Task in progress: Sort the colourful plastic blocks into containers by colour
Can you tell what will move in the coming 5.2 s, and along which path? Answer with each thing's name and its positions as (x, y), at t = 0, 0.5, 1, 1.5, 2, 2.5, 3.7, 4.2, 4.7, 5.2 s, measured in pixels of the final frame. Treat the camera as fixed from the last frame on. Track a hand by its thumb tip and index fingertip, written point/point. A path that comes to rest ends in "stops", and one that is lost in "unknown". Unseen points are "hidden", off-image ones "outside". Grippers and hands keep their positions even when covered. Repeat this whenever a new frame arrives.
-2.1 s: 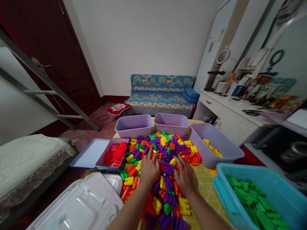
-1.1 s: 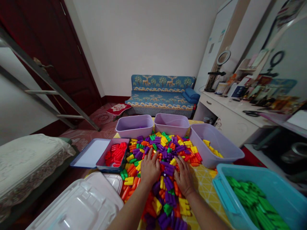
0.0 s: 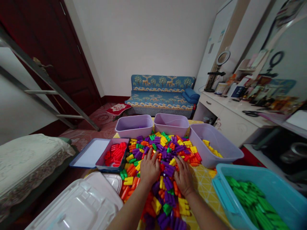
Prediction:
purple plastic block: (169, 169) (169, 169) (169, 169) (169, 169) (169, 169) (163, 160) (152, 156) (150, 155) stops
left hand: (156, 160)/(158, 152) (156, 160)/(158, 152) (156, 160)/(158, 152) (154, 160)/(158, 153) (166, 167)/(167, 158) (161, 161)/(160, 159) (155, 156)/(154, 154) (153, 158)/(152, 155) (154, 157)/(150, 157) (153, 156)/(152, 154)

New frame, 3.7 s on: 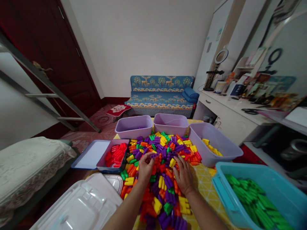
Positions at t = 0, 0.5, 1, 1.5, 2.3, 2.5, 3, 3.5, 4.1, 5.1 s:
purple plastic block: (152, 156) (150, 155) (150, 156) (149, 155) (149, 155) (146, 149) (139, 126) (142, 140) (139, 126) hidden
left hand: (155, 156)/(154, 154) (153, 158)/(152, 155) (154, 157)/(150, 157) (153, 156)/(152, 154) (151, 154)/(152, 153) (150, 148)/(148, 145) (141, 127)/(142, 123) (145, 133)/(145, 138) (138, 121)/(138, 123) (156, 174)/(158, 163)

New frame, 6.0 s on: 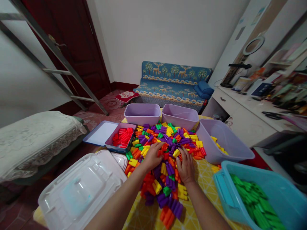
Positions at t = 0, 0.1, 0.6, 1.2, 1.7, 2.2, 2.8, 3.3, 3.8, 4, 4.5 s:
left hand: (161, 156)/(166, 143) (161, 154)/(164, 142) (164, 153)/(166, 152) (167, 157)/(173, 155) (141, 136)/(138, 136) (128, 136)/(129, 137) (129, 135)/(130, 137) (138, 157)/(142, 152) (152, 149)/(151, 143) (157, 152)/(158, 141) (133, 182)/(149, 159)

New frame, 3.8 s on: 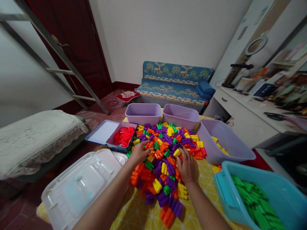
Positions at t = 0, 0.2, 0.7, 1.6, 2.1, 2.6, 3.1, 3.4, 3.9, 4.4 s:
left hand: (153, 149)/(152, 143) (158, 151)/(158, 141) (133, 181)/(149, 158) (165, 148)/(166, 139) (155, 145)/(155, 136) (155, 146)/(154, 136) (155, 146)/(154, 136) (155, 145)/(154, 136) (155, 146)/(154, 141) (157, 148)/(156, 139)

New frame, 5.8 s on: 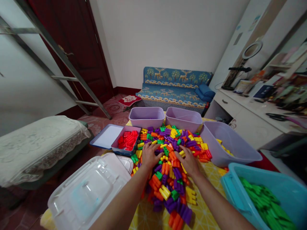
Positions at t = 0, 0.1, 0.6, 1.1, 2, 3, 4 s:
right hand: (176, 151)/(179, 146) (170, 154)/(176, 144) (177, 146)/(176, 149) (166, 154)/(165, 148) (174, 155)/(172, 151) (174, 158)/(174, 152) (177, 156)/(178, 155)

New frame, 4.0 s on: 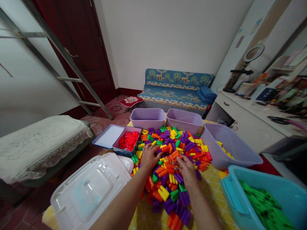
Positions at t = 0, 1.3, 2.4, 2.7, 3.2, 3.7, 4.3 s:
right hand: (176, 157)/(178, 156) (173, 157)/(176, 149) (162, 204)/(161, 188) (169, 209)/(162, 197) (171, 150)/(171, 145) (155, 189)/(153, 177) (168, 162)/(169, 159)

